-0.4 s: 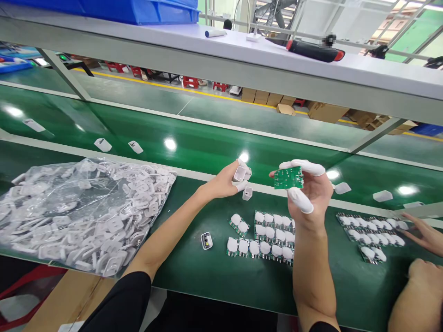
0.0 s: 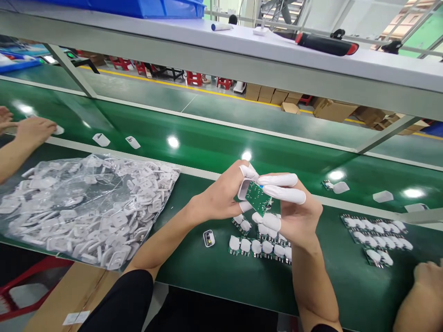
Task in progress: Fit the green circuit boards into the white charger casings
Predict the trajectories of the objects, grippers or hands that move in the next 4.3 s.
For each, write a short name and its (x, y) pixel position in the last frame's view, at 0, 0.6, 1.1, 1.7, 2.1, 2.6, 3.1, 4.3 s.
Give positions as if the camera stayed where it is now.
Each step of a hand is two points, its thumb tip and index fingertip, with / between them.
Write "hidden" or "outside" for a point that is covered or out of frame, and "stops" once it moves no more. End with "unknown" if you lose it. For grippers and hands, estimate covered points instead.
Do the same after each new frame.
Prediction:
white charger casing: (245, 188) (244, 191) (244, 190) (247, 188) (247, 188) (255, 186) (258, 189) (255, 192)
green circuit board: (258, 198) (251, 199) (251, 197) (249, 189) (246, 187) (254, 180) (257, 184) (251, 188)
left hand: (253, 197)/(254, 188) (256, 198)/(252, 192) (256, 196)/(253, 189) (264, 200)/(255, 185) (270, 203)/(258, 184) (254, 199)/(256, 170) (254, 205)/(254, 175) (254, 206)/(253, 181)
right hand: (252, 215)/(269, 193) (248, 213)/(260, 192) (247, 209)/(258, 189) (245, 214)/(265, 173) (258, 192)/(249, 183) (255, 188)/(259, 172) (254, 189)/(258, 180) (254, 192)/(253, 192)

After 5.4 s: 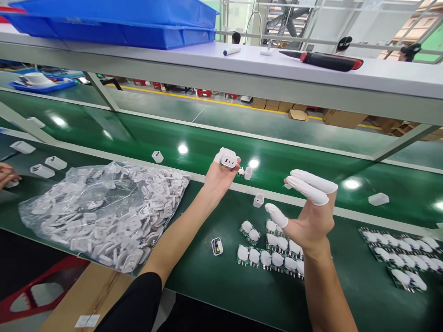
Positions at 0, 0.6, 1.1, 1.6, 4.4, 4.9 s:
white charger casing: (228, 159) (211, 163) (128, 145) stops
white charger casing: (248, 172) (248, 172) (248, 172) (223, 164) hidden hidden
green circuit board: (241, 172) (241, 172) (222, 170) (221, 166) hidden hidden
left hand: (225, 146)/(227, 152) (217, 166)/(211, 159) (221, 173)/(223, 170) (221, 167)/(221, 160) unknown
right hand: (267, 202)/(292, 179) (274, 195)/(293, 177) stops

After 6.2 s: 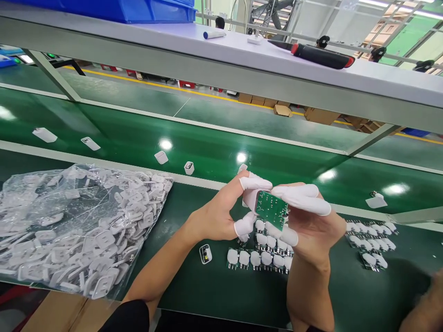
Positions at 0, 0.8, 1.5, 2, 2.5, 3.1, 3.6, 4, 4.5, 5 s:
white charger casing: (252, 200) (254, 199) (244, 184) (139, 157) (26, 177) outside outside (108, 159) (166, 176) (166, 176)
green circuit board: (271, 209) (268, 209) (241, 172) (145, 174) (15, 176) hidden hidden hidden hidden hidden
white charger casing: (161, 157) (161, 157) (161, 157) (161, 157) (75, 150) (169, 165) (246, 217) (273, 230) (277, 234) (264, 227)
left hand: (257, 220)/(273, 190) (255, 222)/(273, 190) (244, 195)/(249, 160) (108, 152)/(162, 141) outside/(33, 162) outside/(49, 150) (107, 147)/(116, 137) (165, 146)/(168, 144) (169, 146)/(161, 141) (158, 145)/(151, 143)
right hand: (267, 225)/(290, 198) (263, 221)/(285, 199) (266, 211)/(275, 172) unknown

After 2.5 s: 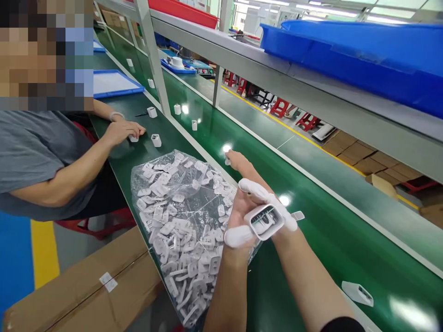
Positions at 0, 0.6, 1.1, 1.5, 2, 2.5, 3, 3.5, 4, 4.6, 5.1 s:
white charger casing: (264, 221) (289, 244) hidden (432, 319) outside stops
white charger casing: (228, 159) (339, 254) outside outside outside outside outside outside stops
white charger casing: (298, 216) (298, 216) (298, 216) hidden hidden hidden (259, 139) (291, 203) (287, 208) (301, 233) (319, 282)
left hand: (249, 232)/(260, 199) (257, 193)/(263, 186) (271, 183)/(278, 176) (301, 199)/(303, 198) (298, 196)/(288, 185) (271, 178)/(264, 172) (293, 163)/(285, 156) outside unknown
right hand: (221, 159)/(223, 151) (349, 254)/(331, 240) outside outside outside outside outside outside outside outside unknown

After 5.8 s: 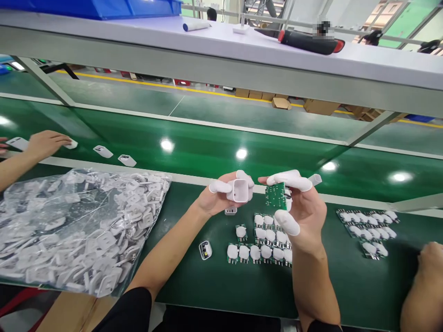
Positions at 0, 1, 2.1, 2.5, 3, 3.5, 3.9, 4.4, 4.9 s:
white charger casing: (240, 190) (233, 198) (239, 190) (251, 192) (243, 189) (225, 175) (203, 171) (201, 170) (173, 168)
green circuit board: (276, 196) (245, 206) (245, 187) (247, 183) (249, 178) (229, 173) (221, 171) (215, 169) hidden
white charger casing: (315, 180) (315, 180) (315, 180) (315, 180) (315, 180) (315, 180) (315, 180) (315, 180) (214, 174)
left hand: (232, 188)/(244, 186) (233, 199)/(245, 191) (243, 182)/(250, 188) (252, 207)/(255, 179) (250, 204)/(246, 174) (236, 166)/(232, 164) (220, 155)/(222, 160) (218, 172)/(219, 167) (220, 174)/(223, 175)
right hand: (273, 209)/(276, 181) (246, 223)/(255, 194) (240, 211)/(257, 180) (246, 198)/(251, 180) (248, 197)/(256, 186) (245, 197)/(265, 166) (260, 185)/(264, 174) (256, 186)/(259, 179) (255, 185)/(255, 182)

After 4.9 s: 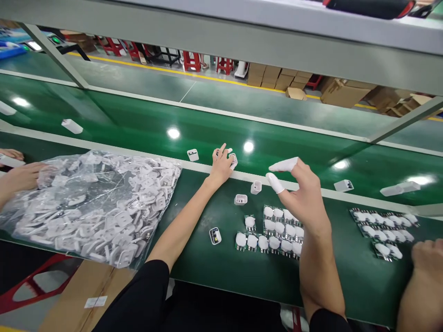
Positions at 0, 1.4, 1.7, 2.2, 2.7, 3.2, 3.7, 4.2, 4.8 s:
white charger casing: (233, 160) (255, 180) (258, 186) (257, 185) (258, 185) (260, 179) (271, 186) (272, 183) (249, 158)
green circuit board: (250, 222) (306, 198) (279, 195) (269, 195) (267, 193) (261, 178) (274, 177) (278, 175) hidden
left hand: (231, 163)/(234, 165) (274, 183)/(260, 166) (280, 194)/(275, 179) (282, 196)/(272, 178) (282, 196)/(274, 179) (280, 189)/(263, 178) (274, 203)/(275, 173) (273, 206)/(269, 168) (242, 145)/(240, 147)
right hand: (272, 175)/(273, 172) (283, 207)/(320, 178) (266, 203)/(296, 182) (261, 205)/(286, 187) (262, 201)/(285, 183) (257, 199)/(277, 161) (265, 190)/(276, 166) (266, 191)/(285, 179) (266, 192)/(303, 166)

